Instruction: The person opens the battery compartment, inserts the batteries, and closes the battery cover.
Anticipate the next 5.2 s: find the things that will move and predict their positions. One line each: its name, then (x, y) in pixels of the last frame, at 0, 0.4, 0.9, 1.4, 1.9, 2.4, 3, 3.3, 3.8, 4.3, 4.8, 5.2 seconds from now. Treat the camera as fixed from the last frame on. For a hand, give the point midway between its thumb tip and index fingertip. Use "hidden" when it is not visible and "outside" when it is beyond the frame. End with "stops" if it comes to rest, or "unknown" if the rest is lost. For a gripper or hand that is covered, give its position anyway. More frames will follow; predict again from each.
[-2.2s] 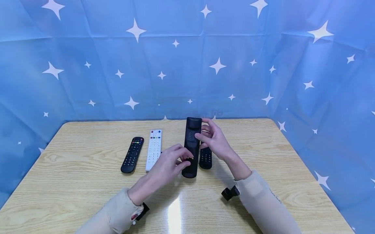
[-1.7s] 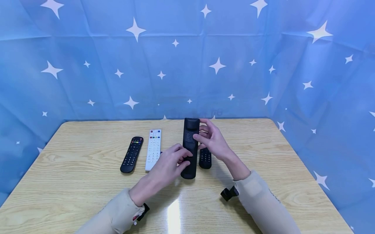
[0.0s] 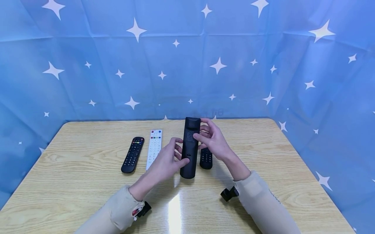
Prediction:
long black remote with light buttons: (190, 148) (191, 147) (190, 146) (189, 145) (189, 144) (187, 143) (189, 143) (192, 143) (206, 141) (218, 145) (226, 151) (228, 152)
left hand: (191, 151) (192, 151) (195, 153) (193, 152) (194, 150) (192, 148) (194, 147) (195, 149) (189, 152) (183, 153) (180, 154) (180, 156)
right hand: (199, 127) (200, 127) (200, 125) (198, 126) (197, 127) (195, 130) (195, 129) (197, 129) (208, 127) (218, 131) (225, 138) (226, 140)

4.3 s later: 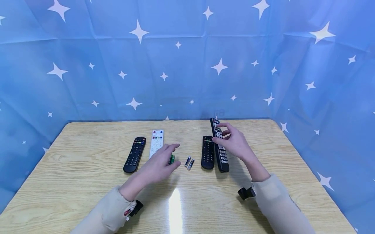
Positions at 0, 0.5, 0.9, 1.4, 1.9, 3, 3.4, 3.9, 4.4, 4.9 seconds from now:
long black remote with light buttons: (220, 145) (227, 151) (229, 152) stops
rounded black remote: (207, 153) (207, 153) (207, 153) (207, 153) (207, 153) (207, 153) (206, 152) (202, 147) (195, 145) (194, 144)
left hand: (184, 153) (182, 154) (182, 155) (183, 157) (186, 159) (189, 163) (189, 163) (191, 162) (194, 157) (197, 156)
right hand: (220, 132) (226, 138) (227, 140) (227, 141) (214, 141) (207, 144) (206, 140) (202, 132) (198, 131) (198, 129)

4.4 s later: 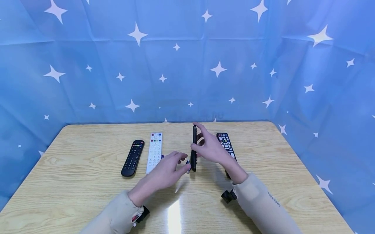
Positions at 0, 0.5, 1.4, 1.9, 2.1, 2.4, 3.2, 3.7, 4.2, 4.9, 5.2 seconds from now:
rounded black remote: (194, 148) (193, 147) (190, 148) (192, 148) (192, 149) (192, 150) (190, 153) (189, 153) (189, 153) (192, 151) (193, 152)

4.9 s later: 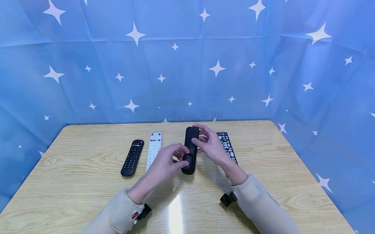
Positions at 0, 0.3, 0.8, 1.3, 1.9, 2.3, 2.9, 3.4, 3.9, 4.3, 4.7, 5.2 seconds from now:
rounded black remote: (190, 150) (192, 151) (196, 149) (199, 148) (199, 148) (200, 148) (201, 149) (201, 150) stops
black ribbed battery cover: (187, 161) (188, 162) (180, 172) (175, 182) (174, 187) stops
left hand: (193, 159) (194, 159) (187, 168) (182, 178) (180, 182) (184, 174) (191, 163) (191, 165) stops
right hand: (197, 132) (198, 133) (202, 132) (205, 131) (205, 131) (206, 131) (208, 131) (207, 132) (208, 133) (207, 134) stops

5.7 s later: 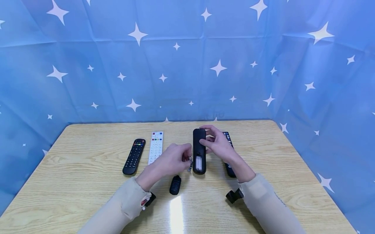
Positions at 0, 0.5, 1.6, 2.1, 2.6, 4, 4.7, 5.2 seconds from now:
rounded black remote: (199, 151) (197, 151) (196, 150) (195, 149) (194, 148) (194, 146) stops
left hand: (194, 161) (197, 160) (197, 160) (199, 156) (197, 153) (196, 151) (195, 154) (195, 154)
right hand: (204, 134) (202, 134) (201, 132) (201, 132) (201, 130) (200, 129) stops

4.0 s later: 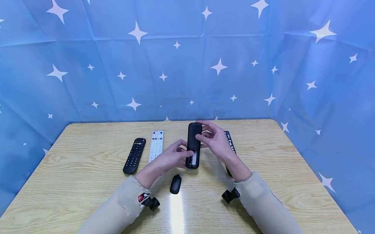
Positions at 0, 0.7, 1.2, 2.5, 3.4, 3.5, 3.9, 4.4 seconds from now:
rounded black remote: (194, 146) (192, 146) (191, 145) (196, 147) (204, 144) stops
black and silver battery: (191, 159) (190, 160) (189, 158) (195, 158) (202, 156) stops
left hand: (196, 150) (195, 153) (195, 153) (198, 156) (196, 163) (196, 164) (195, 166) (193, 164)
right hand: (201, 128) (198, 129) (198, 128) (203, 129) (211, 127) stops

